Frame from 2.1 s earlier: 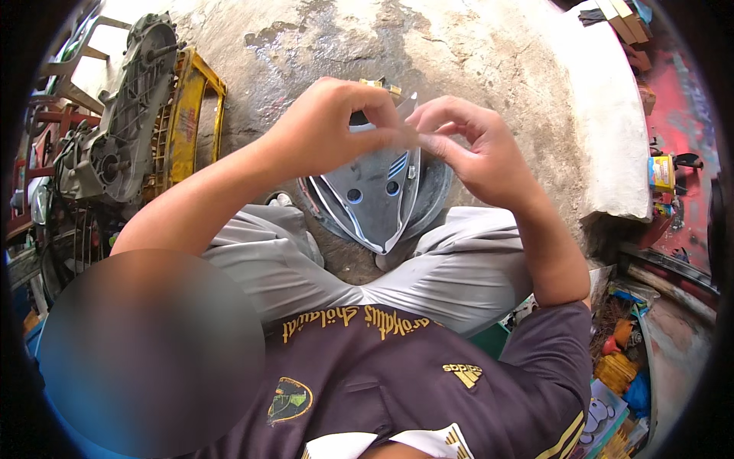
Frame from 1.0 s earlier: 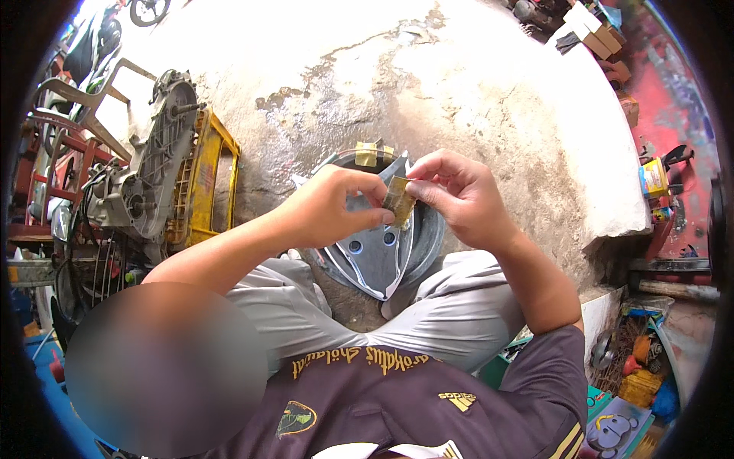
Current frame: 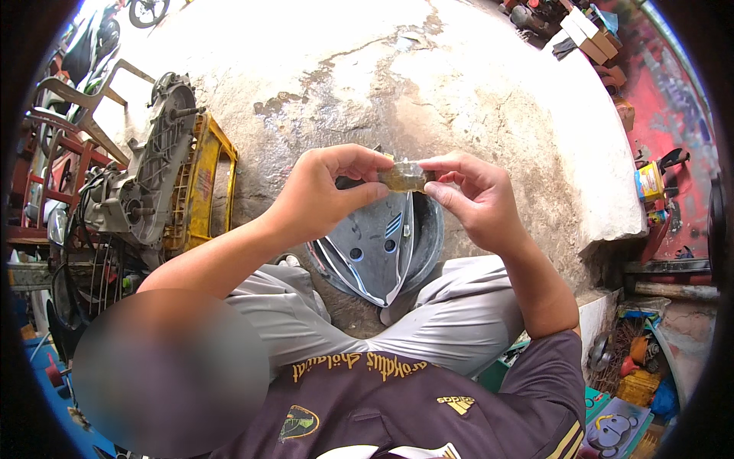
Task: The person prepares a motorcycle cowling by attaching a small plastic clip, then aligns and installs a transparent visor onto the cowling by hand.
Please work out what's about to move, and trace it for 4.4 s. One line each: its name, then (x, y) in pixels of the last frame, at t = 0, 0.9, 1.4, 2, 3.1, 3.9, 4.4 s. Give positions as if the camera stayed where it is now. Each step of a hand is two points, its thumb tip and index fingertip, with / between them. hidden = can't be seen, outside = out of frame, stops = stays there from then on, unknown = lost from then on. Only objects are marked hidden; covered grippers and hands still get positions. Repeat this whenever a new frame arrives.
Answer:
small piece of yellowish-grey sandpaper: (403, 178) (406, 182) (405, 192) (407, 207) (398, 201) (399, 194) (399, 191)
left hand: (380, 195)/(386, 172) (377, 189)/(386, 175) (390, 201)/(387, 187) (393, 223)/(389, 216) (390, 197)/(389, 190) (388, 196)/(390, 168) (387, 202)/(387, 169)
right hand: (431, 191)/(420, 167) (427, 195)/(424, 182) (424, 201)/(427, 194) (419, 211)/(416, 200) (414, 209)/(408, 201) (404, 213)/(402, 203) (417, 201)/(411, 182)

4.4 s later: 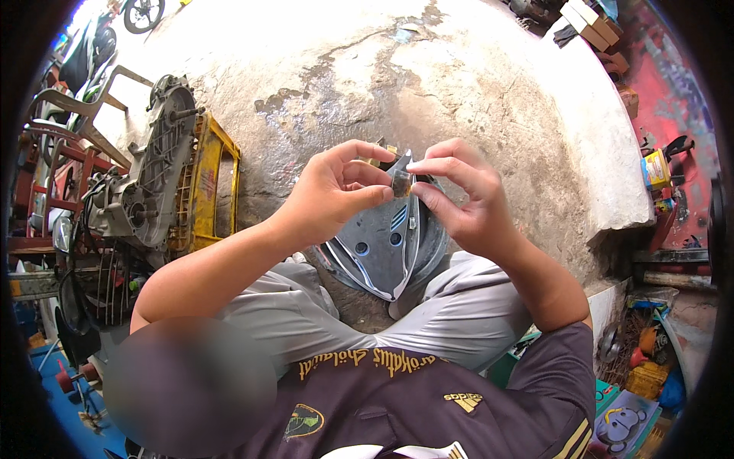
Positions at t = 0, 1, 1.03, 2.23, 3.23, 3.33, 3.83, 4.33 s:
small piece of yellowish-grey sandpaper: (401, 182) (402, 187) (402, 186) (406, 198) (400, 186) stops
left hand: (389, 194)/(389, 160) (386, 198)/(389, 179) (387, 198)/(389, 182) (388, 205)/(391, 194) (388, 192)/(384, 182) (389, 193)/(385, 182) (390, 195)/(385, 186) (389, 192)/(381, 190)
right hand: (421, 192)/(413, 173) (417, 196)/(414, 182) (417, 196)/(413, 182) (413, 194)/(406, 198) (412, 196)/(409, 191) (413, 195)/(410, 191) (414, 194)/(411, 193) (412, 192)/(409, 187)

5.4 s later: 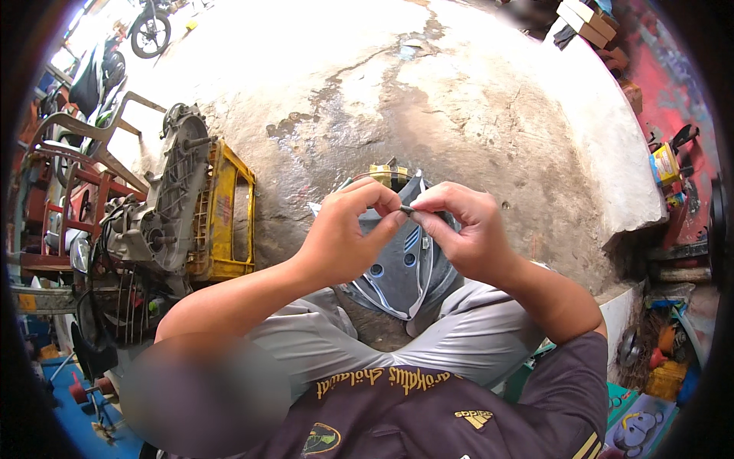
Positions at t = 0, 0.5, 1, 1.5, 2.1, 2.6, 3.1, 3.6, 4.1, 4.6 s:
small piece of yellowish-grey sandpaper: (407, 210) (406, 207) (403, 206) (409, 205) (408, 207) (404, 205) (401, 195) (400, 192) hidden hidden
left hand: (398, 218)/(393, 212) (399, 215)/(394, 209) (392, 206)/(389, 201) (395, 211)/(396, 204) (396, 212)/(395, 206) (395, 208)/(393, 206) (397, 204)/(396, 198) (395, 200)/(393, 192) (383, 220)/(389, 188) (394, 252)/(406, 217)
right hand: (419, 220)/(415, 211) (423, 212)/(417, 207) (412, 216)/(412, 206) (417, 212)/(419, 192) (415, 219)/(415, 198) (414, 221)/(415, 207) (412, 205)/(411, 194) (411, 199)/(410, 192) (448, 144)/(447, 141) (421, 177)/(420, 175)

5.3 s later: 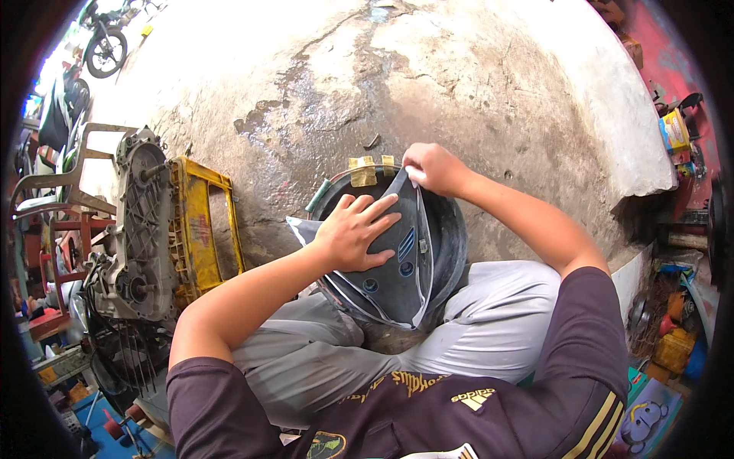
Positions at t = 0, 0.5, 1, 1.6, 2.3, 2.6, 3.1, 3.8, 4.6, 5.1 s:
left hand: (388, 254)/(398, 216) (387, 253)/(398, 217) (382, 249)/(395, 217) (380, 249)/(394, 218) (381, 248)/(395, 217) (380, 252)/(392, 222) (382, 248)/(394, 219) (381, 259)/(395, 239) (377, 287)/(399, 249) (370, 279)/(397, 248)
right hand: (411, 170)/(411, 165) (406, 170)/(407, 166) (403, 170)/(404, 166) (399, 177)/(399, 172) (395, 183)/(397, 177) (394, 181)/(396, 176) (398, 171)/(401, 166) (400, 176)/(402, 173) (401, 178)/(398, 174) (383, 196)/(382, 192)

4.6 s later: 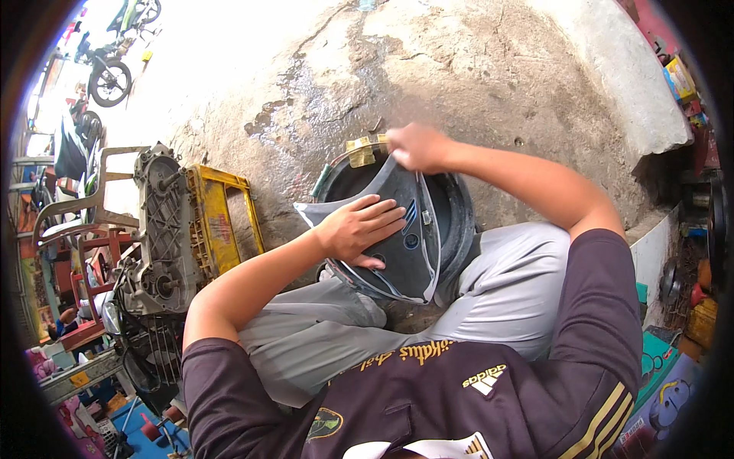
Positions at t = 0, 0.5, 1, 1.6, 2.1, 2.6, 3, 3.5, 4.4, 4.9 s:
right hand: (398, 154)/(396, 151) (383, 174)/(382, 170) (390, 159)/(390, 155) (395, 168)/(392, 163) (395, 165)/(396, 158) (399, 159)/(400, 153) (395, 166)/(397, 159) (398, 153)/(399, 148) (399, 173)/(397, 166) (401, 175)/(393, 164)

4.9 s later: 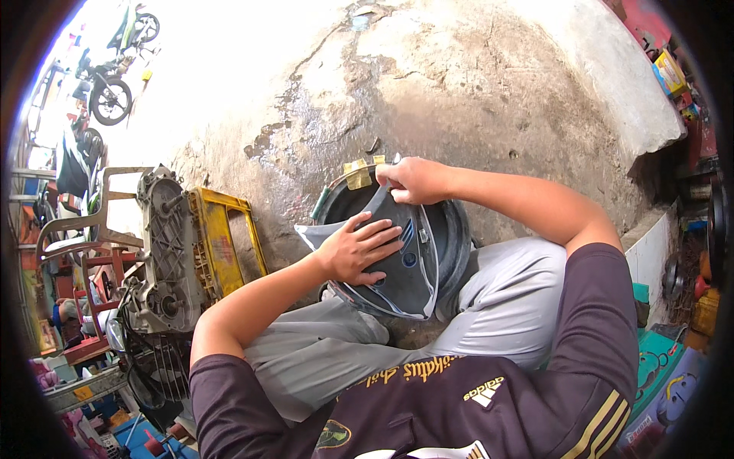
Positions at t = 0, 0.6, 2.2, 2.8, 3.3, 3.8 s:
right hand: (398, 195)/(389, 185) (401, 195)/(391, 185) (411, 179)/(400, 167) (407, 197)/(396, 190) (408, 199)/(399, 192) (413, 205)/(407, 198)

